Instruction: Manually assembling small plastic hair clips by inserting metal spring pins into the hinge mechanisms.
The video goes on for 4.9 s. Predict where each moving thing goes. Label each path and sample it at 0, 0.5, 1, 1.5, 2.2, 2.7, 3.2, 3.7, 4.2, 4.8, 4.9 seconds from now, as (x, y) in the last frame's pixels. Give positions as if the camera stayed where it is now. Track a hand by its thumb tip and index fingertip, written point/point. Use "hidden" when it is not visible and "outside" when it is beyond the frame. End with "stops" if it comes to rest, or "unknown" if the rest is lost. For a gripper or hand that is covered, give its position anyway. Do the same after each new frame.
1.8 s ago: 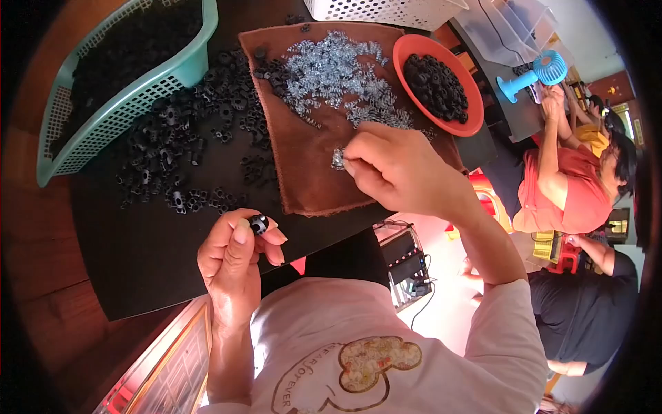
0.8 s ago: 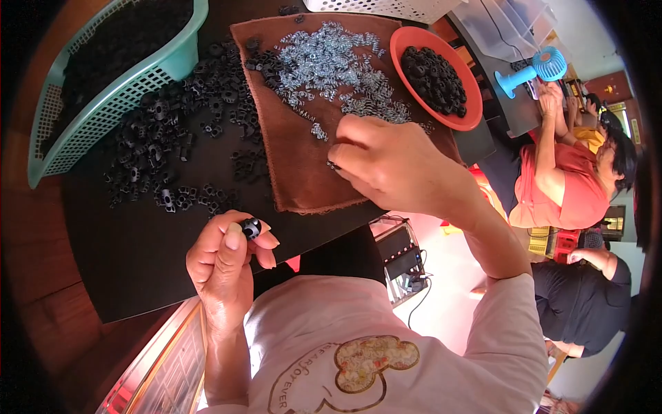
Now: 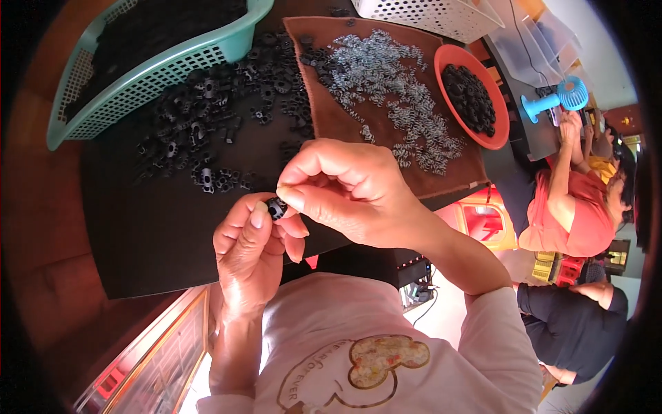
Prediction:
black plastic clip body: (275, 208) (285, 211) (291, 216) (288, 213) (276, 213) (288, 218) (296, 222) (296, 216) (306, 213) (400, 140) (422, 120)
small metal spring: (280, 201) (287, 208) (293, 214) (290, 212) (278, 212) hidden hidden hidden hidden hidden hidden
small black plastic insert: hidden hidden hidden (253, 138) (296, 197) (295, 215) (302, 219) (303, 211) (307, 205) hidden hidden
left hand: (250, 208)/(285, 202) (262, 217)/(294, 205) (272, 220)/(298, 211) (269, 218)/(298, 208) (249, 214)/(286, 214) (265, 219)/(296, 213) (282, 221)/(303, 220) (287, 222)/(303, 217) (295, 218)/(313, 215) (291, 226)/(319, 218) (291, 225)/(320, 218)
right hand: (294, 203)/(291, 198) (308, 229)/(291, 202) (241, 151)/(250, 134) (269, 144)/(265, 135) (314, 191)/(309, 186) (313, 208)/(313, 208) (319, 222)/(321, 222) (320, 213)/(321, 208) (316, 237)/(320, 196) (380, 176)/(396, 144) (408, 147)/(424, 117)

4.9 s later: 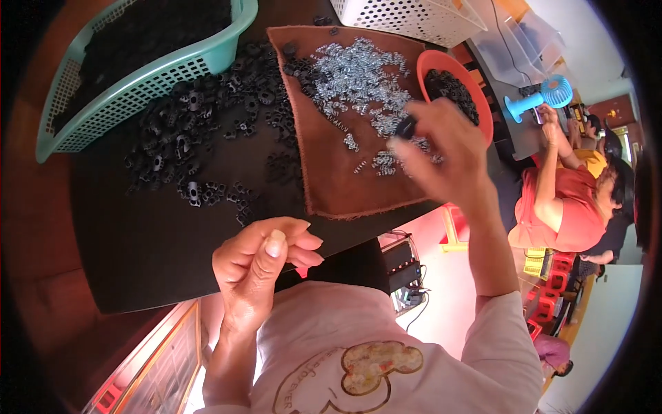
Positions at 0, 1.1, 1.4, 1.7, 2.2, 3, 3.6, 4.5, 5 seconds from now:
black plastic clip body: (193, 193) (193, 193) (193, 193) (192, 190) (251, 191) (239, 245) (248, 240) (170, 231) (202, 228)
left hand: (277, 237)/(306, 228) (313, 256)/(311, 266) (315, 254)/(309, 267) (317, 253)/(310, 266) (269, 235)/(259, 210) (210, 238)/(254, 226) (230, 249)/(255, 223) (147, 240)/(177, 219) (181, 232)/(205, 212)
right hand: (392, 155)/(407, 124) (255, 139)/(259, 132) (234, 163)/(234, 154) (212, 186)/(210, 173) (271, 192)/(265, 179) (267, 251)/(245, 237) (275, 247)/(244, 232) (282, 178)/(276, 173) (299, 157)/(291, 150)

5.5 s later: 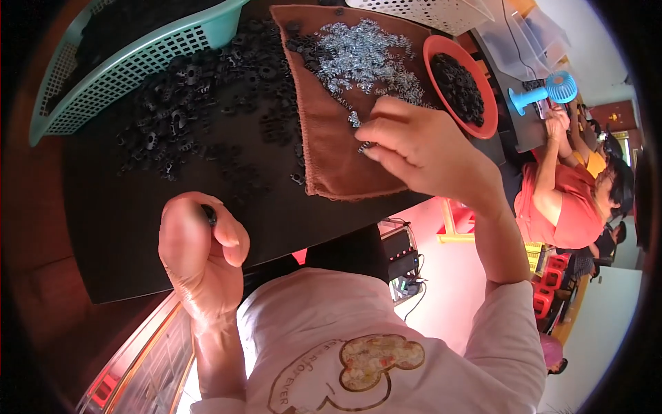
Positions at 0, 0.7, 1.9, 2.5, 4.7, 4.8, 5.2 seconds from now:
black plastic clip body: (209, 215) (278, 213) (203, 217) (267, 200) (302, 200) (303, 198) (308, 198)
small metal spring: (364, 147) (282, 205) (205, 215) (269, 197) hidden hidden hidden
small black plastic insert: hidden hidden (262, 182) (285, 170) (300, 190) (300, 188) (307, 184)
left hand: (182, 218)/(208, 203) (254, 215)/(281, 199) (179, 219)/(206, 208) (238, 198)/(265, 194) (289, 202)/(302, 203) (290, 200)/(304, 202) (294, 199)/(304, 194)
right hand: (378, 148)/(383, 144) (298, 193)/(294, 190) (280, 185)/(282, 174) (294, 180)/(295, 171) (314, 195)/(318, 190) (313, 201)/(320, 189) (317, 206)/(325, 175)

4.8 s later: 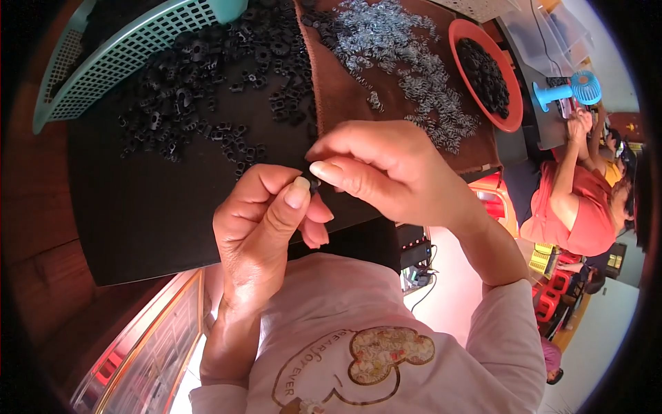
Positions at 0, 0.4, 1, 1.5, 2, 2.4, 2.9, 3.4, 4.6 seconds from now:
black plastic clip body: (311, 183) (318, 183) (319, 188) (309, 186) (298, 188) (291, 191) (293, 192) (303, 195) (317, 196)
small black plastic insert: (309, 172) (317, 168) (314, 169) (312, 171) (306, 172) (307, 177) (316, 173) (315, 189) (321, 189)
left hand: (297, 185)/(313, 187) (301, 184)/(313, 178) (302, 185)/(323, 181) (292, 187)/(311, 176) (279, 190)/(305, 182) (267, 191)/(294, 181) (270, 192)/(297, 182) (280, 192)/(303, 188) (307, 197)/(321, 189)
right hand: (323, 187)/(331, 173) (328, 192)/(338, 159) (330, 178)/(333, 175) (330, 182)/(336, 172) (327, 182)/(332, 179) (319, 194)/(323, 182) (322, 189)/(326, 179) (321, 184)/(325, 183) (332, 180)/(342, 183)

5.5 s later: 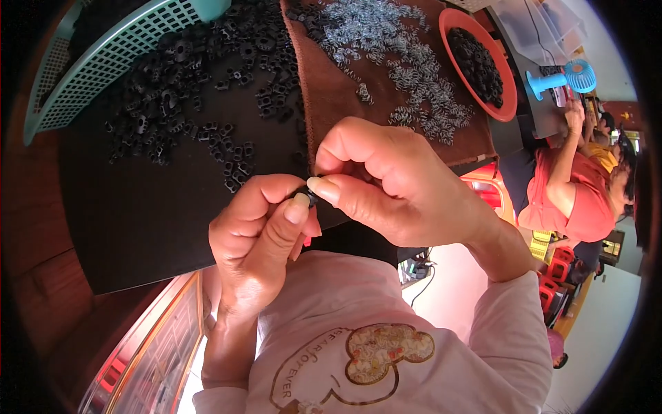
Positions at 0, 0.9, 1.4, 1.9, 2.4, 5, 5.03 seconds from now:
black plastic clip body: (306, 197) (307, 196) (294, 177) (289, 176) (284, 175) hidden hidden
small black plastic insert: (311, 189) (304, 172) (299, 162) (290, 163) hidden hidden hidden
left hand: (300, 199)/(309, 194) (302, 199)/(311, 197) (278, 182)/(295, 171) (272, 185)/(287, 169) (270, 190)/(287, 173) (331, 212)/(344, 214) (332, 211)/(344, 213)
right hand: (324, 184)/(338, 179) (324, 190)/(336, 186) (300, 214)/(313, 161) (302, 188)/(305, 152) (303, 190)/(301, 150) (176, 128)/(151, 113) (173, 130)/(150, 115)

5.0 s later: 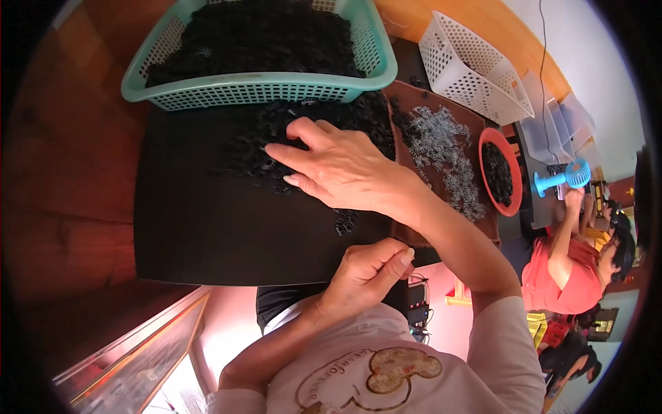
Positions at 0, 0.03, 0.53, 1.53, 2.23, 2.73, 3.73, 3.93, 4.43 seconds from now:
black plastic clip body: hidden hidden hidden hidden (315, 176) (392, 218) (401, 226) (405, 233) (404, 227)
left hand: (409, 258)/(409, 262) (409, 257)/(410, 262) (412, 257)/(414, 259) (409, 261)/(406, 263) (407, 258)/(404, 260) (379, 222)/(398, 215) (393, 218)/(396, 217) (399, 221)/(406, 228) (395, 219)/(401, 219)
right hand: (308, 174)/(293, 154) (304, 175)/(290, 156) (238, 187)/(227, 165) (356, 183)/(344, 172) (329, 185)/(322, 171) (401, 223)/(404, 201) (443, 175)/(444, 172) (445, 177)/(448, 176) (452, 176)/(447, 168)

